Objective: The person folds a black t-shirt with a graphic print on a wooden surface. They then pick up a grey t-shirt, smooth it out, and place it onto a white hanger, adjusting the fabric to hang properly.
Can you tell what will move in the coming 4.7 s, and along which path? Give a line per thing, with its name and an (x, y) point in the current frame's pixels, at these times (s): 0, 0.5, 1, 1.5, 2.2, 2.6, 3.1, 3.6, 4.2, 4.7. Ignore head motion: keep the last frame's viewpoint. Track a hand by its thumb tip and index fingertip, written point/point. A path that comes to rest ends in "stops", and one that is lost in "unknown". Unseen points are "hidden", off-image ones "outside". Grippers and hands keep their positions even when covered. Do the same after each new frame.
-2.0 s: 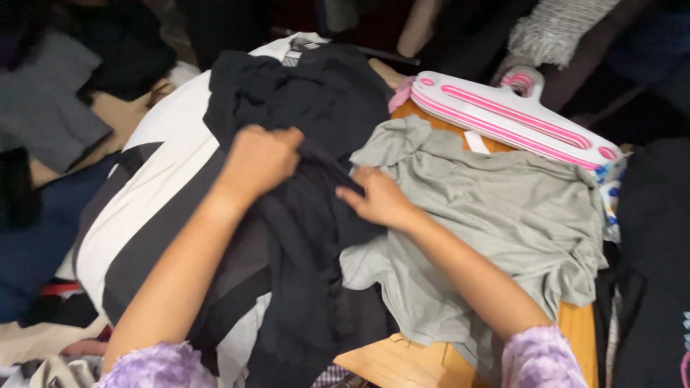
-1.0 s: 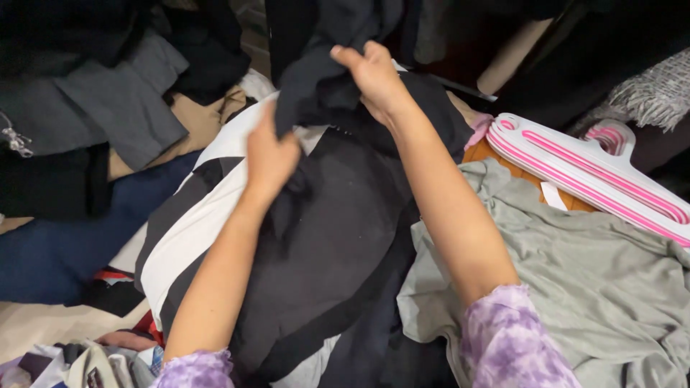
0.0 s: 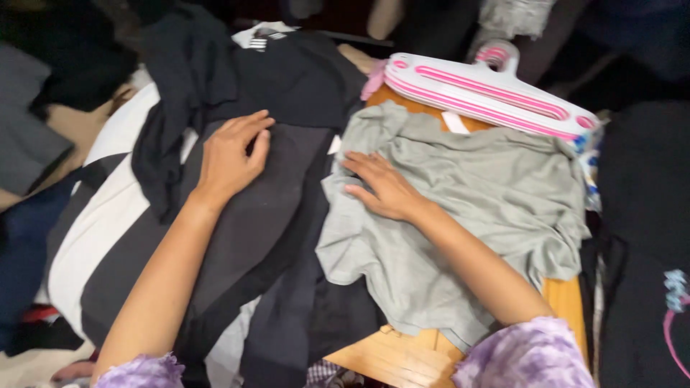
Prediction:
grey t-shirt: (458, 216) (434, 224) (436, 226) (444, 214) (441, 206) (444, 198) (456, 192) (449, 194) (448, 205) (464, 191)
left hand: (267, 134)/(274, 123) (385, 163)/(386, 164) (418, 196)/(411, 170) (437, 232)/(437, 207) (419, 177)/(402, 151) (460, 257)/(459, 248) (458, 223)/(439, 229) (452, 223)/(447, 234) (428, 140)/(434, 142) (382, 148)/(384, 151)
right hand: (346, 190)/(341, 163) (522, 224)/(523, 202) (509, 261)/(511, 239) (499, 251)/(496, 230) (491, 298)/(490, 280) (510, 236)/(507, 234) (529, 247)/(526, 232) (481, 251)/(482, 251) (463, 253)/(482, 219) (593, 238)/(619, 251)

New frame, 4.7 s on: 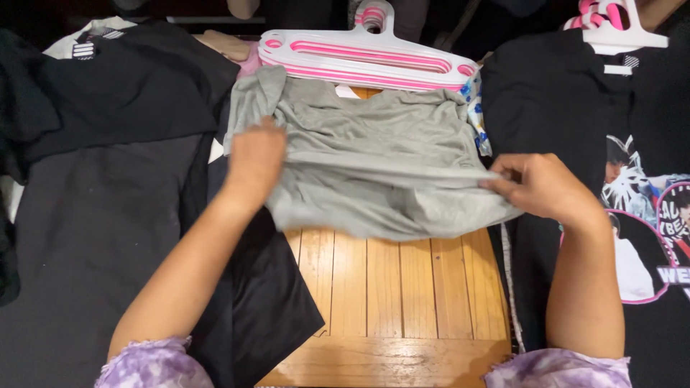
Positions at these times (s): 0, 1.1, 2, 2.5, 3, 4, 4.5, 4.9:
grey t-shirt: (372, 162) (367, 180) (374, 177) (371, 157) (357, 182) (375, 179) (363, 181) (368, 189)
left hand: (270, 139)/(274, 141) (308, 191)/(303, 137) (305, 127)/(319, 115) (242, 136)/(247, 116) (395, 197)/(385, 133) (298, 83)/(301, 83) (359, 203)/(349, 140) (349, 151)/(370, 121)
right hand: (483, 185)/(505, 191) (459, 167)/(460, 153) (448, 140)/(436, 114) (492, 98)/(500, 86) (402, 171)/(395, 154) (449, 135)/(449, 117) (412, 172)/(398, 147) (425, 154)/(425, 128)

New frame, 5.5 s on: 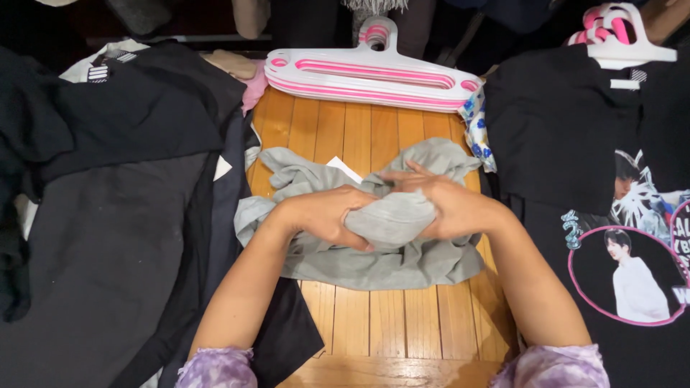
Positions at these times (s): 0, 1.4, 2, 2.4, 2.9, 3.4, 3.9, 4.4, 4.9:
grey t-shirt: (367, 221) (373, 198) (365, 207) (362, 214) (365, 215) (370, 218) (368, 207) stops
left hand: (373, 253)/(381, 226) (274, 148)/(284, 125) (339, 204)/(345, 155) (378, 229)/(382, 194) (356, 214)/(362, 192) (388, 257)/(379, 237) (334, 202)/(305, 140) (274, 156)/(289, 148) (308, 175)/(312, 152)
right hand: (405, 240)/(390, 205) (448, 165)/(449, 148) (425, 184)/(411, 159) (423, 201)/(401, 192) (422, 196)/(406, 143) (413, 193)/(409, 135) (455, 182)/(440, 155) (423, 183)/(431, 168) (416, 171)/(409, 154)

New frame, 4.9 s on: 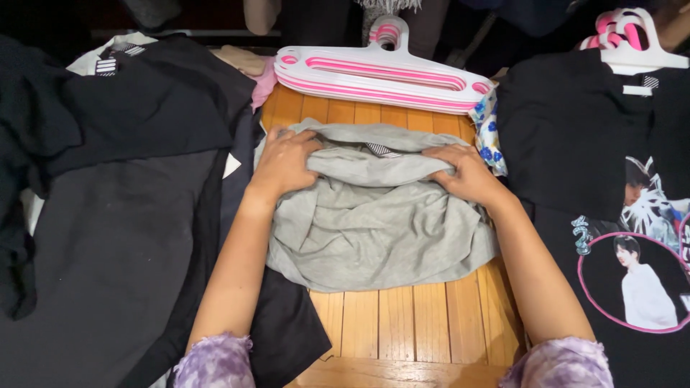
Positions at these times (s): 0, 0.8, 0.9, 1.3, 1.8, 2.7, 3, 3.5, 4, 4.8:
grey t-shirt: (377, 207) (366, 205) (366, 206) (366, 206) (371, 207) (379, 208) (379, 209) (383, 197) (380, 187) (376, 171)
white plastic hanger: (385, 66) (385, 66) (384, 66) (383, 69) (355, 128) (390, 245) (375, 241) (406, 165) (424, 149) (429, 124)
left hand: (317, 174)/(321, 151) (322, 170)/(321, 149) (323, 170)/(321, 149) (322, 168)/(321, 149) (323, 164)/(318, 137) (312, 155)/(316, 142) (318, 152)/(323, 137) (305, 154)/(332, 116) (273, 138)/(290, 104) (343, 210)/(331, 193)
right hand: (427, 173)/(421, 157) (426, 96)/(423, 90) (424, 92)/(424, 91) (416, 96)/(419, 91) (401, 161)/(388, 146) (435, 204)/(416, 189) (418, 209)/(401, 198) (458, 156)/(455, 139) (480, 151)/(477, 132) (480, 140)/(485, 122)

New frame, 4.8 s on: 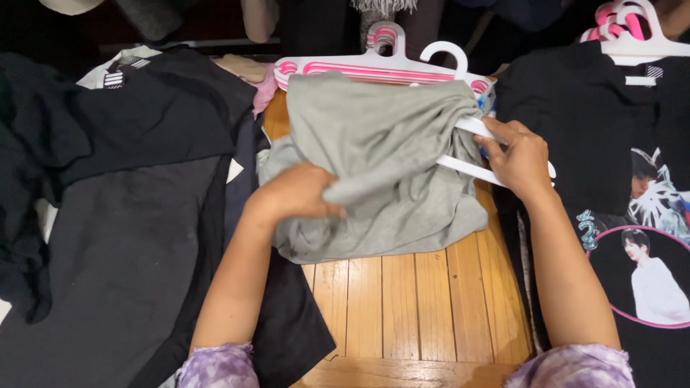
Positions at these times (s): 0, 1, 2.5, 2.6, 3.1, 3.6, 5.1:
grey t-shirt: (375, 172) (375, 190) (382, 180) (383, 179) (374, 184) (369, 196) (375, 209)
white plastic hanger: (426, 124) (396, 150) (356, 122) (357, 124) (345, 113) (346, 133) (355, 125)
left hand: (343, 212)/(331, 196) (335, 145)/(315, 142) (310, 138)/(296, 140) (314, 135)/(292, 141) (299, 128)/(285, 129) (305, 138)/(286, 138) (304, 129)/(292, 123)
right hand: (479, 138)/(484, 120) (458, 151)/(457, 135) (520, 125)/(533, 125) (532, 136)/(537, 126) (444, 199)/(436, 169) (401, 203)/(405, 208) (482, 125)/(501, 106)

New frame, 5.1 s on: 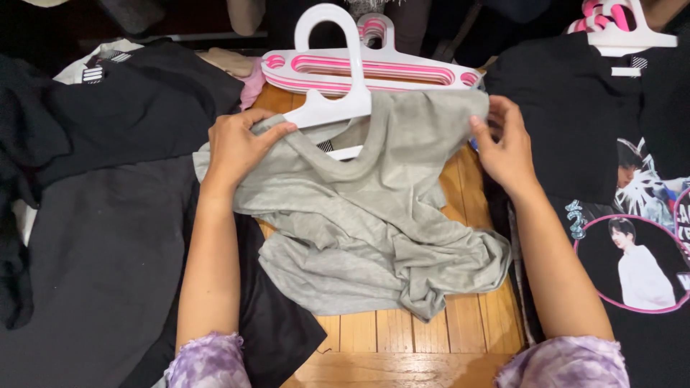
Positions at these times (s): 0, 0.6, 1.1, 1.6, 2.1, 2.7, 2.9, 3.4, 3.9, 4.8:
grey t-shirt: (367, 205) (368, 206) (377, 220) (374, 222) (370, 216) (376, 200) (373, 201) (377, 210) (383, 189) (381, 207)
white plastic hanger: (345, 121) (345, 125) (372, 148) (364, 150) (345, 159) (402, 112) (400, 118) (389, 127) (419, 97) (412, 125)
left hand: (294, 125)/(281, 119) (289, 125)/(279, 118) (298, 119)/(296, 115) (305, 132)/(293, 118) (279, 100)/(286, 104) (283, 129)/(254, 81) (250, 105)/(251, 93) (300, 122)/(291, 91) (306, 108)/(292, 71) (281, 113)/(278, 113)
right hand: (472, 119)/(490, 99) (519, 127)/(523, 126) (442, 156)/(444, 140) (434, 157)/(438, 145) (424, 162)/(426, 158) (471, 131)/(483, 117) (469, 138)/(483, 120) (465, 142)/(480, 126) (478, 124)/(497, 114) (481, 139)/(495, 127)

